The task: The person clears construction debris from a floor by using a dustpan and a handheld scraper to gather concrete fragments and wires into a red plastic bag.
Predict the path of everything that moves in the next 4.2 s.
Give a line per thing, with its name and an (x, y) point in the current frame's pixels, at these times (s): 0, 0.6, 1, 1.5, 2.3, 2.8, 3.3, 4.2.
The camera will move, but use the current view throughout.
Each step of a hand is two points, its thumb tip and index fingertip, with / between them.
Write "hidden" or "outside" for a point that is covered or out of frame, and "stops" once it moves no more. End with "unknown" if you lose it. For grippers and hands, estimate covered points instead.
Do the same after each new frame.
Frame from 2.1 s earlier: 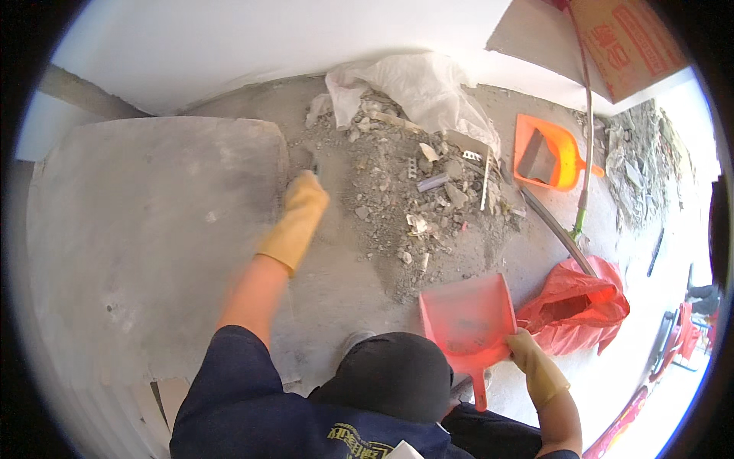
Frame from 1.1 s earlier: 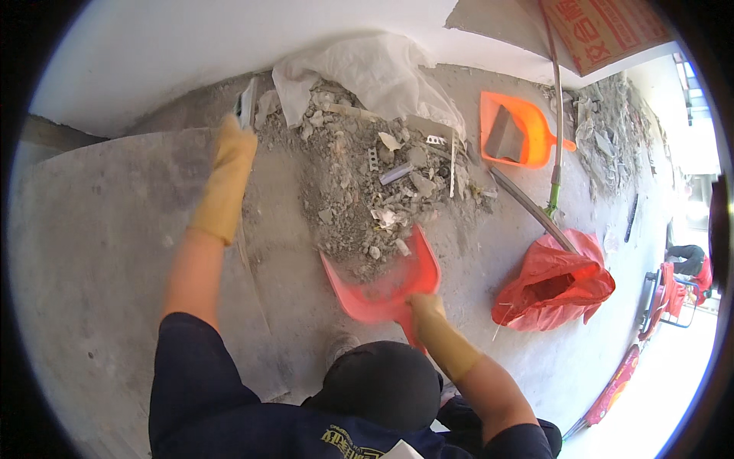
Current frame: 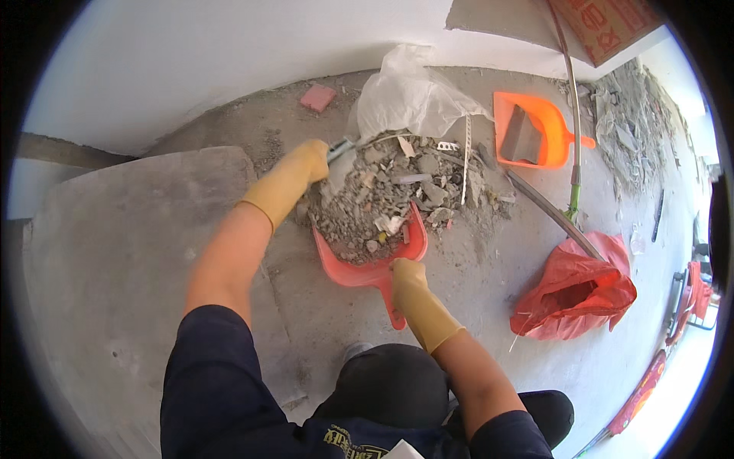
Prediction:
pink dustpan: (370, 255) (378, 248) (368, 258) (368, 258) (368, 258) (368, 258) (368, 258) (392, 315)
grey handheld scraper: (342, 154) (370, 207) (382, 225) (478, 304) (471, 294) stops
red woven bag: (576, 289) (576, 289) (576, 289) (575, 285) (558, 276) (567, 286) (564, 286) (562, 292)
white plastic sheet: (407, 101) (383, 135) (387, 160) stops
pile of concrete debris: (378, 201) (404, 211) (421, 217) (421, 217) (421, 217) (421, 217) (421, 217) (414, 298)
left hand: (320, 166)/(322, 163) (338, 240)/(340, 235) (353, 243)/(352, 230) (472, 300)/(480, 270) (522, 207)/(510, 199) (531, 316)/(519, 309) (358, 296)/(348, 301) (387, 336)/(388, 334)
right hand: (392, 264)/(396, 269) (387, 258)/(388, 260) (475, 286)/(483, 286) (542, 322)/(539, 315) (486, 354)/(478, 351) (547, 297)/(549, 307) (556, 291)/(553, 273) (575, 289)/(568, 277)

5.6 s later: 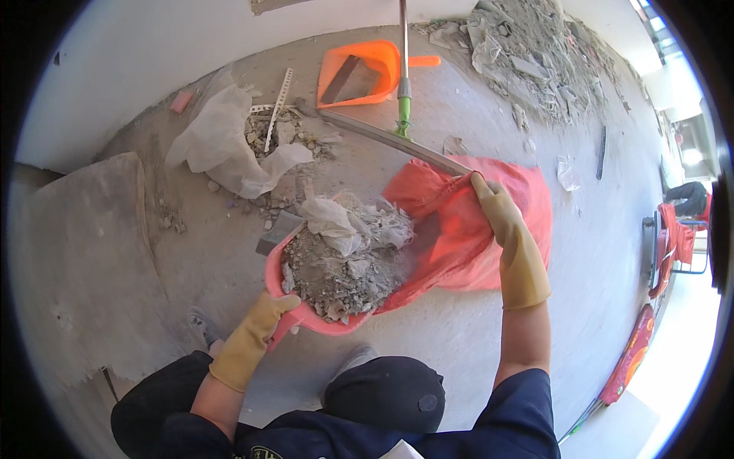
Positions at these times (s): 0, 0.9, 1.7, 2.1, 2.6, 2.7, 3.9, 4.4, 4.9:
pink dustpan: (327, 281) (382, 257) (437, 253) (422, 211) (430, 225) (434, 211) (167, 182) (171, 240) (179, 233)
red woven bag: (470, 227) (466, 235) (528, 263) (511, 249) (497, 242) (497, 241) (476, 231) (460, 219) (420, 203)
white plastic sheet: (227, 147) (227, 147) (227, 147) (227, 147) (227, 147) (227, 147) (227, 147) (227, 147) (213, 138)
pile of concrete debris: (342, 264) (390, 257) hidden hidden hidden hidden (282, 136) stops
left hand: (299, 301)/(304, 287) (357, 254)/(347, 256) (441, 209)/(441, 188) (450, 142)/(460, 141) (426, 126)/(432, 119) (409, 114)/(415, 107) (141, 238)/(134, 235) (150, 279)/(146, 273) (234, 170)/(221, 126)
right hand: (473, 177)/(467, 190) (423, 243)/(432, 211) (510, 227)/(490, 229) (511, 198)/(503, 188) (509, 184)/(489, 179) (506, 181)/(486, 178) (442, 115)/(487, 134) (431, 116)/(446, 123) (384, 165)/(451, 143)

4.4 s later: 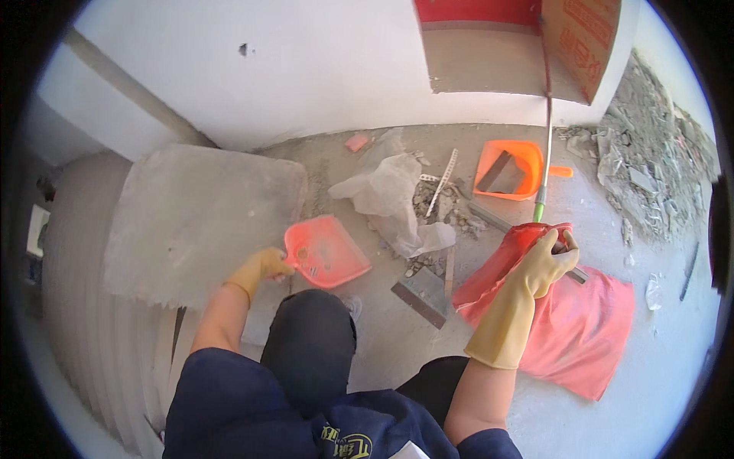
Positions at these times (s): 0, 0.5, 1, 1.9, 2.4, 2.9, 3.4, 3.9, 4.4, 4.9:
pink dustpan: (326, 251) (332, 248) (332, 248) (332, 248) (332, 248) (348, 260) (376, 225) (393, 216) (393, 216) (385, 215)
grey handheld scraper: (421, 296) (421, 296) (421, 296) (421, 296) (421, 296) (421, 296) (404, 310) (393, 305) (393, 298) (290, 227)
red woven bag: (556, 312) (529, 290) (530, 294) (536, 312) (514, 290) stops
white plastic sheet: (390, 201) (384, 186) (378, 217) (481, 274) (473, 269) stops
left hand: (292, 271)/(288, 265) (396, 219)/(394, 180) (396, 229)/(398, 225) (510, 331)/(525, 322) (328, 254)/(325, 233) (314, 267)/(313, 259) (342, 239)/(344, 232) (365, 269)/(367, 262) (392, 301)/(397, 300) (296, 244)/(291, 246)
right hand: (557, 229)/(566, 235) (517, 257)/(565, 252) (521, 311)/(531, 307) (480, 359)/(500, 355) (424, 291)/(446, 272) (425, 313)/(453, 281) (416, 319)/(448, 291) (405, 317)/(426, 312) (390, 305)/(408, 304) (404, 253)/(406, 263)

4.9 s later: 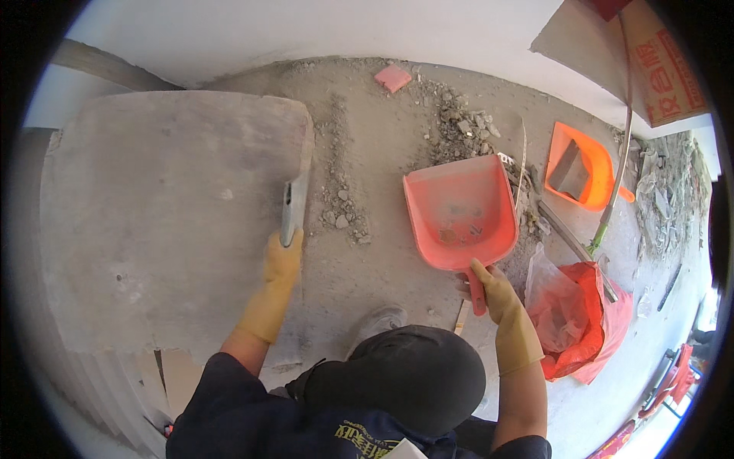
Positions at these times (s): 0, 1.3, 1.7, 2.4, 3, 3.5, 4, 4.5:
pink dustpan: (461, 215) (492, 308) (505, 310) (494, 330) (475, 370) (486, 264) (482, 257) (480, 273)
grey handheld scraper: (292, 209) (329, 213) (341, 134) (336, 69) (435, 69) (490, 144) (495, 203) (493, 248)
pink square block: (392, 78) (392, 78) (392, 78) (392, 78) (392, 78) (470, 157) (469, 215) (458, 249)
pile of concrete debris: (464, 132) (464, 132) (464, 132) (464, 132) (464, 132) (481, 203) (484, 231) (487, 262)
left hand: (306, 236)/(295, 233) (339, 241)/(330, 233) (337, 163)/(330, 155) (340, 88)/(337, 84) (418, 75)/(419, 70) (474, 139)/(474, 135) (470, 200)/(475, 198) (469, 229)/(474, 231)
right hand: (475, 264)/(467, 268) (513, 348)/(507, 352) (521, 357)/(515, 358) (507, 378)/(500, 382) (476, 409)/(474, 421) (488, 296)/(476, 307) (485, 281)/(471, 295) (485, 294)/(473, 302)

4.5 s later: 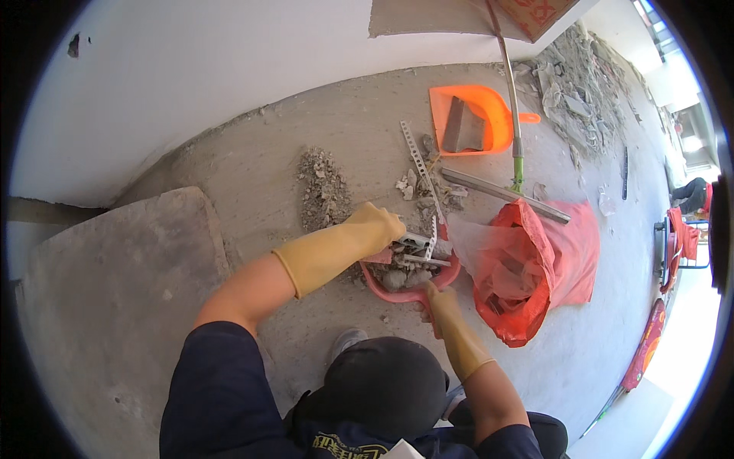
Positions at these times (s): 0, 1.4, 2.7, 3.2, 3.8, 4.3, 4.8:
pink dustpan: (409, 266) (387, 281) (454, 291) (488, 315) (516, 304) (501, 286) (479, 268)
grey handheld scraper: (411, 238) (383, 229) (263, 223) stops
red woven bag: (532, 266) (532, 266) (532, 266) (556, 268) (561, 259) (545, 254) (523, 253)
pink square block: (378, 255) (363, 281) (456, 343) (481, 352) (518, 318) (512, 275) (481, 235)
pile of concrete debris: (407, 255) (388, 266) (447, 274) (489, 298) (516, 289) (503, 282) (488, 273)
left hand: (379, 232)/(386, 231) (359, 249)/(360, 244) (467, 205)/(461, 172) (499, 211)/(491, 207) (525, 217)/(506, 223) (493, 236)/(475, 235) (474, 309)/(472, 297)
right hand: (428, 280)/(423, 292) (406, 299)/(400, 314) (476, 326)/(466, 319) (490, 357)/(486, 348) (522, 336)/(515, 330) (507, 312)/(500, 306) (490, 310)/(485, 310)

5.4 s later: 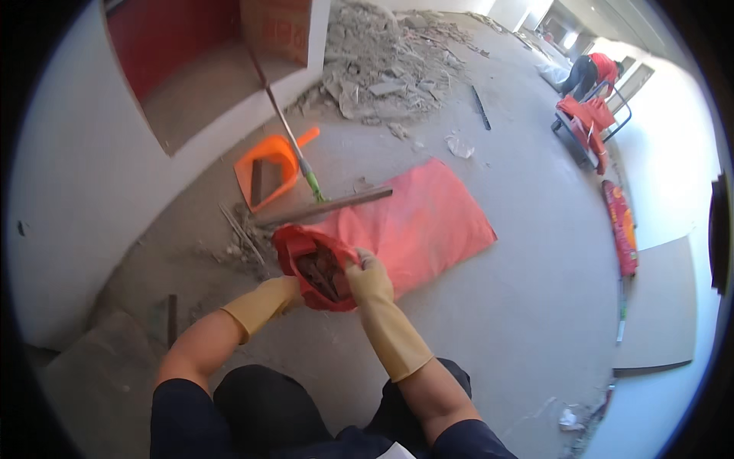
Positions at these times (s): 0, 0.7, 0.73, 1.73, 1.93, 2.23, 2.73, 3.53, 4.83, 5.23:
pink dustpan: (315, 273) (370, 252) (370, 256) (194, 364) (196, 406) (197, 361) (235, 310) (317, 351) stops
grey handheld scraper: (164, 320) (164, 320) (164, 320) (164, 320) (164, 320) (164, 320) (164, 320) (173, 239) (238, 241) (291, 219)
red woven bag: (390, 235) (431, 233) (427, 234) (396, 248) (390, 247) (373, 250) stops
left hand: (306, 305)/(295, 300) (372, 243)/(354, 215) (371, 241)/(352, 214) (193, 404)/(179, 413) (198, 432)/(190, 439) (191, 392)/(180, 392) (235, 353)/(229, 350) (168, 253)/(169, 250) (220, 243)/(224, 240) (274, 221)/(278, 222)
right hand: (347, 253)/(350, 252) (414, 220)/(401, 223) (415, 221)/(400, 224) (420, 221)/(409, 218) (421, 218)/(413, 214) (385, 221)/(397, 199) (260, 333)/(268, 353) (347, 344)/(349, 347) (342, 364)/(343, 377) (344, 363)/(345, 376)

